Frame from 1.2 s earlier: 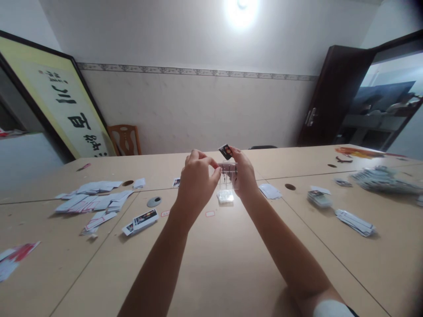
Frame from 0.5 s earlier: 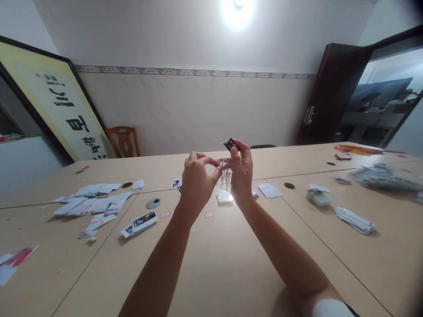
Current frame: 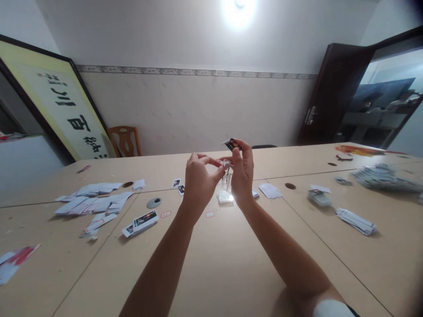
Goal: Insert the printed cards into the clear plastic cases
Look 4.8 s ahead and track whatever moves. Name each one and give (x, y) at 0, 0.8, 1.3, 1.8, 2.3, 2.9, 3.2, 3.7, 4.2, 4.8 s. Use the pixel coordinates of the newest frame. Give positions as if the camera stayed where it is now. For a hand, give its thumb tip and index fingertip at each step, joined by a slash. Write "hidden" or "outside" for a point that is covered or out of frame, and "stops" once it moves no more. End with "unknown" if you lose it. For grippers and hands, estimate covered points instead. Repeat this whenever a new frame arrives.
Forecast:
small dark printed card: (231, 144) (233, 144) (233, 145) (235, 146) (233, 146) (234, 147) (230, 151) (228, 153) (229, 153) (240, 160)
clear plastic case: (227, 174) (228, 173) (228, 173) (229, 173) (225, 174) (225, 173) (224, 172) (225, 174) (226, 174) (226, 184)
left hand: (223, 166)/(221, 166) (224, 166)/(224, 166) (225, 164)/(222, 166) (226, 165)/(223, 166) (225, 165)/(221, 167) (227, 162)/(222, 165) (213, 159)/(208, 154) (206, 162)/(197, 156) (203, 157)/(192, 148) (218, 161)/(222, 159)
right hand: (235, 146)/(234, 142) (236, 146)/(236, 141) (237, 144)/(236, 143) (232, 153)/(237, 143) (229, 155)/(235, 143) (231, 154)/(236, 144) (231, 155)/(234, 148) (230, 157)/(233, 151) (231, 158)/(233, 151) (239, 161)/(243, 162)

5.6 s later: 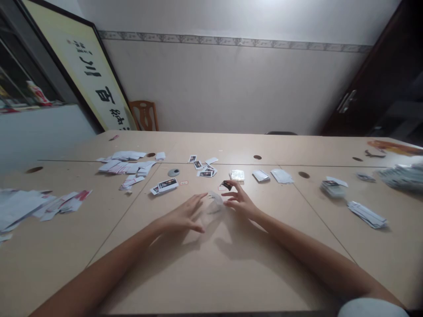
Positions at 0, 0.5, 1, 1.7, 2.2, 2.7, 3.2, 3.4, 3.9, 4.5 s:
small dark printed card: (227, 184) (226, 188) (233, 184) (237, 181) (236, 186) (235, 185) (236, 182) (237, 181) (239, 179) (235, 181)
clear plastic case: (213, 205) (215, 203) (225, 196) (219, 196) (224, 193) (224, 191) (223, 188) (223, 188) (227, 191) (231, 193)
left hand: (205, 230)/(208, 192) (214, 201)/(217, 186) (224, 196)/(222, 193) (226, 190)/(227, 184) (231, 192)/(234, 184) (229, 185)/(226, 179) (228, 182)/(225, 177) (229, 183)/(226, 177) stops
right hand: (224, 202)/(226, 183) (223, 203)/(224, 185) (232, 187)/(232, 181) (234, 185)/(235, 179) (230, 191)/(234, 182) (230, 195)/(234, 181) (233, 187)/(235, 178) (232, 190)/(236, 177) (233, 187)/(239, 175) (233, 176)/(226, 177)

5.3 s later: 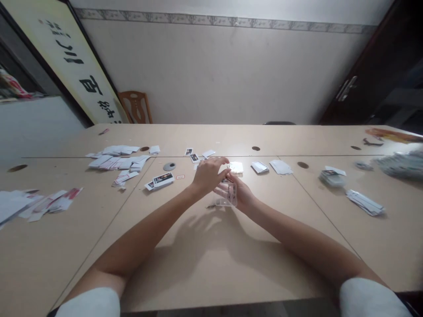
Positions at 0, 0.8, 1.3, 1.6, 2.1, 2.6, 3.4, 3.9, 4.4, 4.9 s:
clear plastic case: (225, 193) (233, 183) stops
small thin plastic strip: (212, 206) (216, 205) (219, 200) (229, 179) hidden hidden hidden hidden hidden hidden
left hand: (227, 167)/(228, 164) (217, 205)/(216, 207) (218, 198)/(215, 202) (231, 178)/(230, 181) (233, 176)/(231, 178) (233, 178)/(231, 181) stops
right hand: (227, 173)/(225, 174) (239, 167)/(237, 169) (237, 168)/(236, 170) (237, 168)/(236, 170) (238, 167)/(235, 167) (238, 166)/(236, 167) (238, 167)/(235, 169) (237, 166)/(238, 166) (237, 165)/(239, 164) (234, 171)/(239, 166)

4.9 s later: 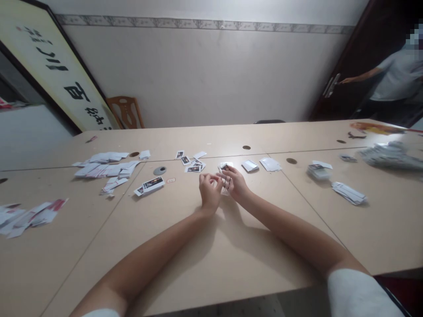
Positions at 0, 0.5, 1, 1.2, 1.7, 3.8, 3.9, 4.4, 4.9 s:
small dark printed card: (225, 167) (225, 168) (226, 167) (226, 167) (225, 168) (209, 145) (205, 143) (204, 135) (206, 135)
clear plastic case: (225, 184) (225, 184) (226, 183) (226, 183) (225, 184) (206, 167) (204, 167) (200, 164) (203, 163)
left hand: (219, 179)/(219, 181) (218, 177)/(218, 180) (219, 178)/(219, 180) (219, 178)/(218, 180) (220, 178)/(219, 181) (165, 114)/(149, 53) (196, 139)/(195, 118) (206, 152)/(201, 136) (209, 155)/(204, 134)
right hand: (222, 171)/(227, 167) (222, 170)/(227, 167) (223, 170)/(227, 166) (221, 172)/(227, 166) (221, 174)/(227, 166) (203, 154)/(210, 143) (199, 151)/(205, 139) (198, 146)/(206, 132) (202, 146)/(207, 130)

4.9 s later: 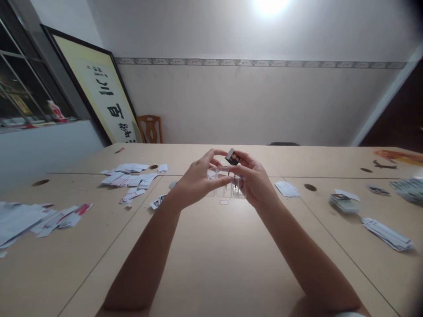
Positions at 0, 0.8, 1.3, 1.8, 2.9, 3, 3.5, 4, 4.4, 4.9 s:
clear plastic case: (227, 183) (228, 182) (227, 183) (229, 183) (228, 182) (228, 182) (229, 181) (232, 180) (232, 181) (235, 174)
left hand: (234, 177)/(229, 156) (236, 179)/(230, 157) (234, 172)/(230, 157) (231, 177)/(229, 156) (230, 179)/(231, 155) (231, 179)/(231, 155) (234, 179)/(230, 155) (221, 167)/(214, 154) (219, 162)/(211, 149) (243, 183)/(238, 164)
right hand: (229, 167)/(232, 153) (227, 168)/(231, 153) (227, 167)/(233, 152) (226, 169)/(235, 153) (227, 172)/(235, 152) (227, 173)/(234, 153) (228, 173)/(235, 152) (231, 169)/(238, 151) (231, 170)/(237, 157) (237, 163)/(239, 162)

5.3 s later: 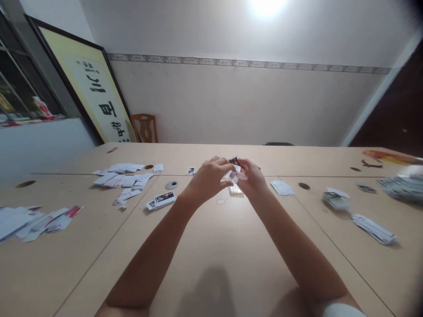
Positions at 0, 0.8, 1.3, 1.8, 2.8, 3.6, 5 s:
small dark printed card: (234, 161) (244, 153) (242, 142) (248, 140) (244, 153) stops
clear plastic case: (232, 174) (235, 167) (228, 166) (224, 146) (233, 155) stops
left hand: (231, 182)/(236, 174) (234, 171)/(237, 166) (227, 162)/(223, 149) (224, 146)/(222, 136) (239, 152)/(234, 147) (234, 148)/(235, 145) (232, 145)/(232, 147)
right hand: (236, 159)/(240, 160) (240, 163)/(246, 152) (240, 163)/(244, 139) (240, 139)/(246, 138) (235, 151)/(238, 152) (238, 148)/(239, 150) (237, 151)/(237, 152)

